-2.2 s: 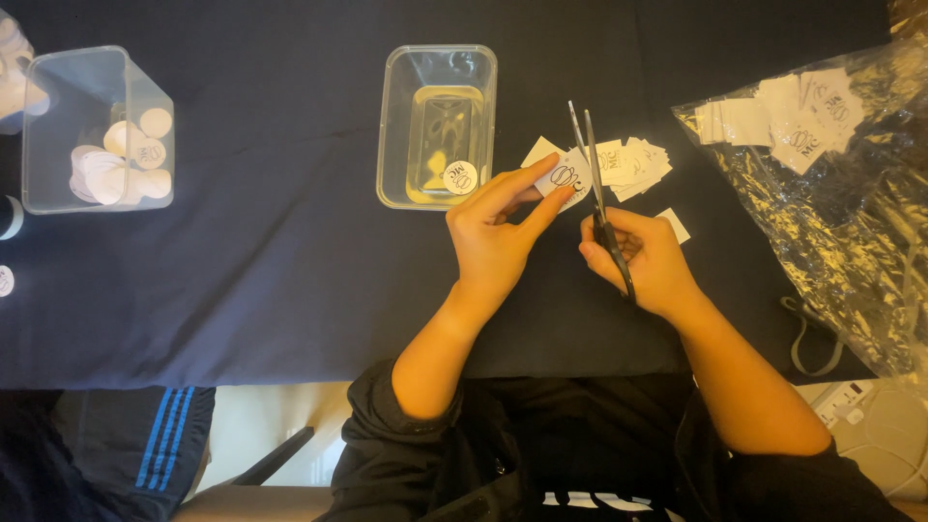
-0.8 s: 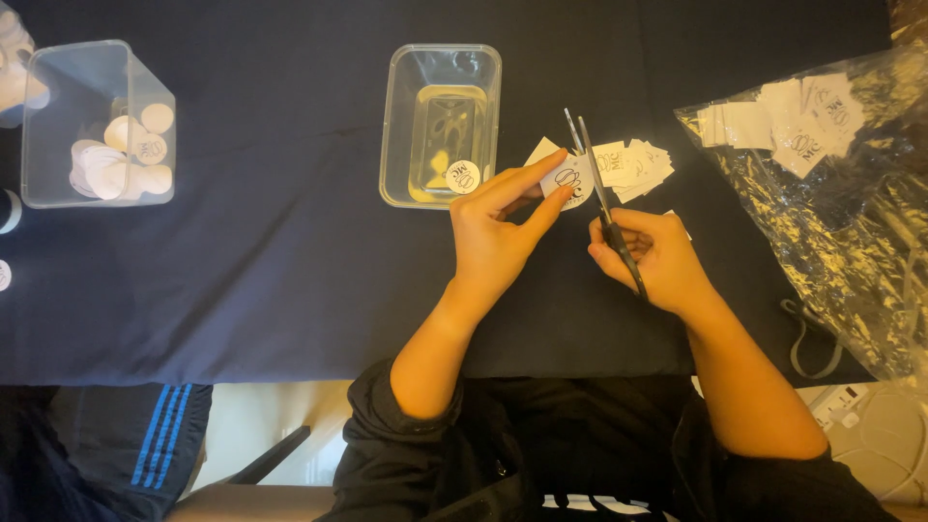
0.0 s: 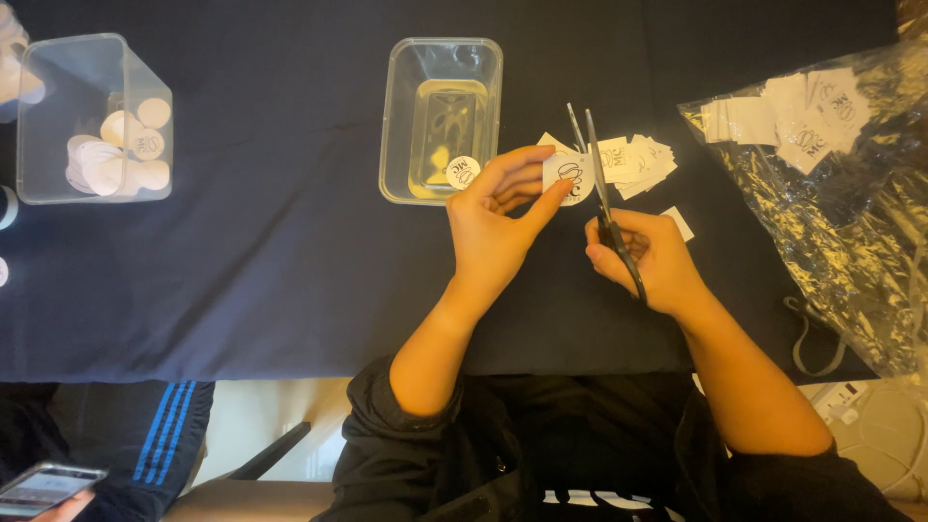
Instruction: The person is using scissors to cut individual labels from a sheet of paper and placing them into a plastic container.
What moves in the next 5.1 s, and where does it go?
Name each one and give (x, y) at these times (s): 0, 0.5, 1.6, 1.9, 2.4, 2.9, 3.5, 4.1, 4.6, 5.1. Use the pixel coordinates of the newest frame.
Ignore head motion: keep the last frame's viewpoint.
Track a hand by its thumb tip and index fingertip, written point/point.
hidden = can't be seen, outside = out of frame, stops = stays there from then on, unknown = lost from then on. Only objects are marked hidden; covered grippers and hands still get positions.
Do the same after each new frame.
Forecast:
right hand: (581, 246)/(587, 249) (584, 243)/(588, 249) (576, 245)/(579, 248) (571, 247)/(572, 246) (569, 246)/(568, 242) (571, 244)/(569, 240) (575, 241)/(573, 240) (579, 240)/(581, 242) stops

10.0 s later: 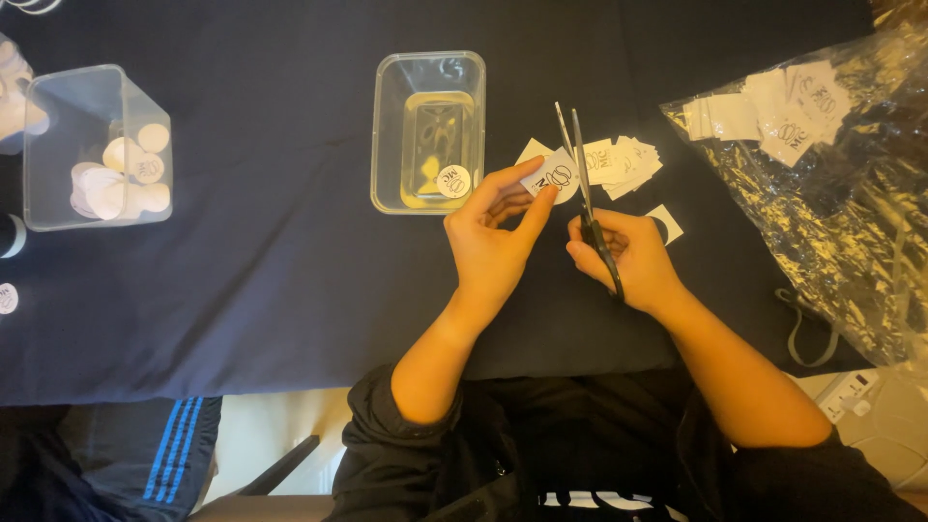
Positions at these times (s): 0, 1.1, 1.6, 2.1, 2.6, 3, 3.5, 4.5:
left hand: (554, 191)/(537, 158) (530, 180)/(513, 138) (554, 189)/(533, 162) (559, 194)/(539, 169) (558, 195)/(540, 170) (556, 191)/(537, 164) stops

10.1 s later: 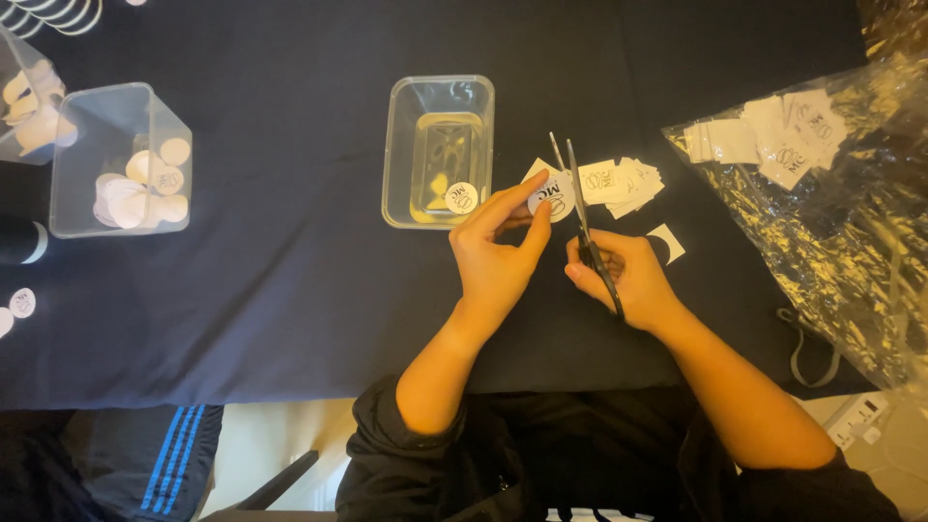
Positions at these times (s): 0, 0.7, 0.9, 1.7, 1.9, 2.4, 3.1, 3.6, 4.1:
black-handled scissors: (583, 229) (580, 228) (580, 228) (583, 219) (585, 222) (586, 221) (540, 272) (551, 271) (682, 261)
white paper label with MC logo: (551, 196) (550, 192) (547, 188) (536, 181) (530, 181) (489, 169) (404, 197) (447, 190) (618, 189)
left hand: (546, 203)/(539, 169) (541, 197)/(546, 183) (541, 196)/(542, 178) (524, 186)/(520, 170) (524, 185)/(522, 170) (481, 178)/(487, 166) (392, 180)/(404, 194) (440, 170)/(445, 190) (625, 163)/(620, 186)
right hand: (565, 263)/(569, 265) (562, 265)/(565, 268) (560, 265)/(563, 267) (560, 257)/(560, 262) (560, 259)/(558, 261) (563, 261)/(561, 263) (526, 309)/(528, 309) (532, 304)/(534, 300) (650, 291)/(640, 296)

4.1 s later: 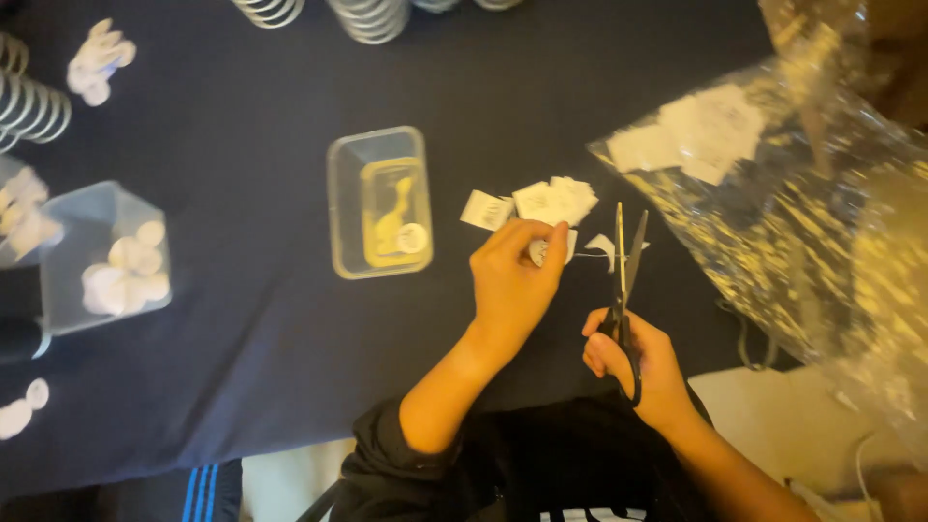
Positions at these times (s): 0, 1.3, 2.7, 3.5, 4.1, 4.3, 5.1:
black-handled scissors: (621, 304) (627, 320) (591, 313) (577, 291) (587, 294) (586, 299) (555, 248)
white paper label with MC logo: (552, 248) (575, 249) (537, 238) (531, 207) (561, 248) (557, 255) (520, 214)
left hand: (557, 225)/(554, 246) (573, 227)/(575, 249) (542, 236)/(541, 234) (535, 212)/(525, 199) (562, 253)/(552, 239) (559, 260)/(547, 247) (525, 218)/(521, 214)
right hand: (592, 334)/(586, 336) (604, 354)/(602, 358) (570, 345)/(567, 345) (547, 328)/(539, 320) (553, 333)/(552, 326) (553, 336)/(553, 327) (533, 288)/(531, 288)

